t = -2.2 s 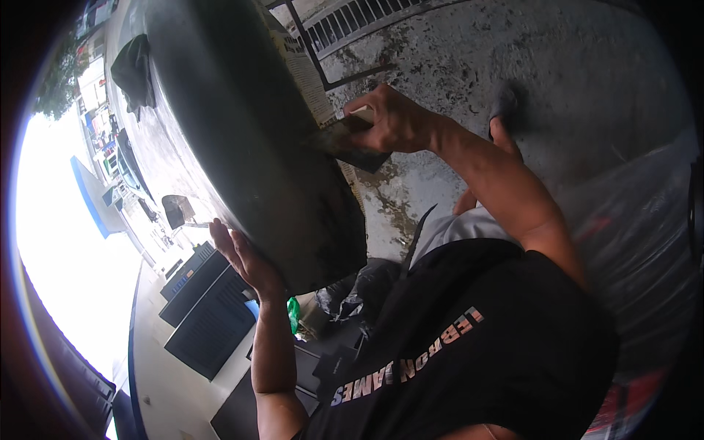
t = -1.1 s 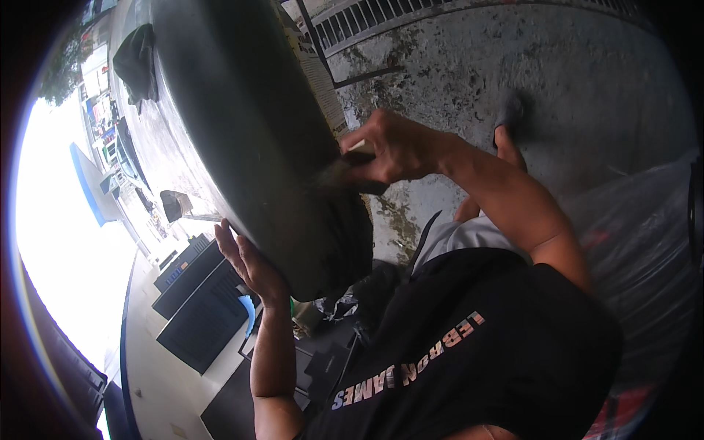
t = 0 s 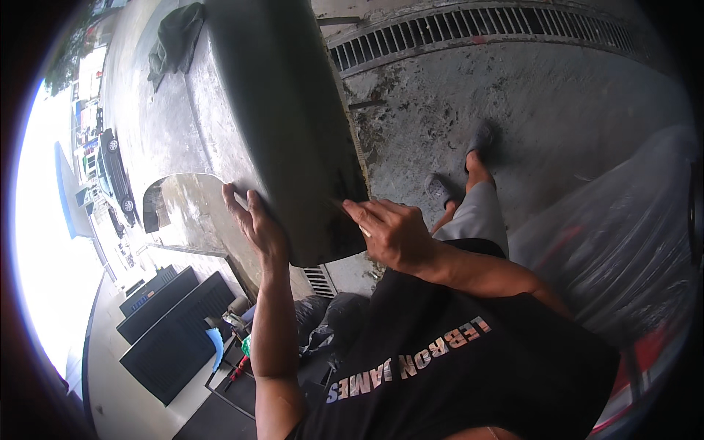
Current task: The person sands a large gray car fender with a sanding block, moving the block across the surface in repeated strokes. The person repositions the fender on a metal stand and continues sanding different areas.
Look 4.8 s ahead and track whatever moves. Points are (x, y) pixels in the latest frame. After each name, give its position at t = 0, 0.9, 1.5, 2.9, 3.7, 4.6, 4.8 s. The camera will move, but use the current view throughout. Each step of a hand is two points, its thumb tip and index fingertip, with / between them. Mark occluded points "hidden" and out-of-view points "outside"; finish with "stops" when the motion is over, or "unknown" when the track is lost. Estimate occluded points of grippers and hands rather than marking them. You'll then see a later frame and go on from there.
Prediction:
wide metal putty scraper: (352, 217) (350, 169) (363, 135) (455, 118) (370, 175) (372, 180) (362, 155)
left hand: (247, 193)/(225, 184) (255, 184)/(228, 178) (260, 183)/(231, 177) (256, 180)/(230, 174) (249, 189)/(226, 178) (246, 195)/(225, 185) (245, 196)/(224, 185)
right hand: (365, 220)/(349, 199) (356, 180)/(351, 165) (363, 144)/(366, 135) (451, 110)/(451, 101) (371, 164)/(368, 156) (369, 166)/(366, 157) (354, 141)/(352, 137)

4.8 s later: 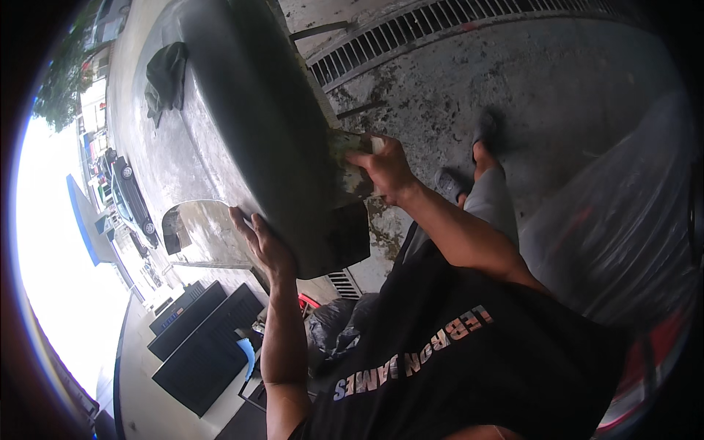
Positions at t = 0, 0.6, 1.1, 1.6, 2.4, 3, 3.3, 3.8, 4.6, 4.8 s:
wide metal putty scraper: (354, 166) (368, 189) (374, 193) (328, 150) (356, 196) (375, 191) (372, 181) (377, 201) (379, 198) (370, 180)
right hand: (344, 154)/(342, 149) (366, 179)/(363, 171) (371, 178)/(370, 172) (326, 136)/(326, 130) (355, 184)/(354, 180) (374, 185)/(374, 182) (370, 171)/(373, 166) (374, 189)/(378, 185) (376, 189)/(379, 185) (366, 170)/(368, 164)

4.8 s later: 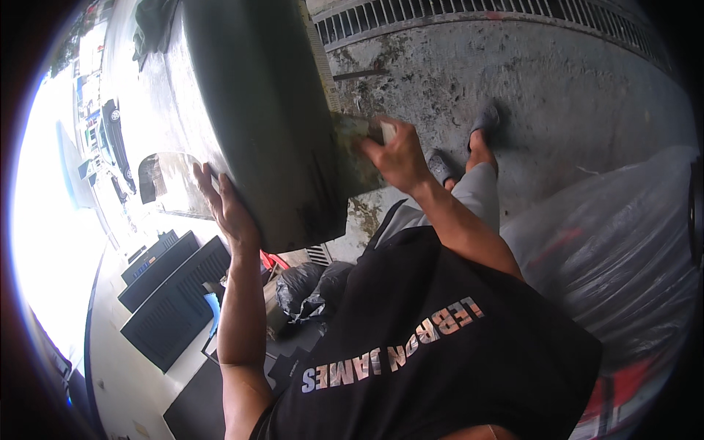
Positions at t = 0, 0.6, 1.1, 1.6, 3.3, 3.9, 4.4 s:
wide metal putty scraper: (357, 152) (358, 162) (362, 172) (373, 163) (361, 154) (356, 172) (364, 147)
left hand: (219, 177)/(197, 164) (217, 177)/(193, 167) (217, 179)/(194, 168) (215, 181)/(193, 168) (205, 192)/(193, 175) (209, 187)/(190, 171) (210, 183)/(192, 167)
right hand: (355, 140)/(358, 133) (358, 151)/(361, 145) (360, 161)/(368, 156) (364, 161)/(368, 158) (354, 170)/(358, 164) (357, 162)/(360, 159) (360, 142)/(362, 138)

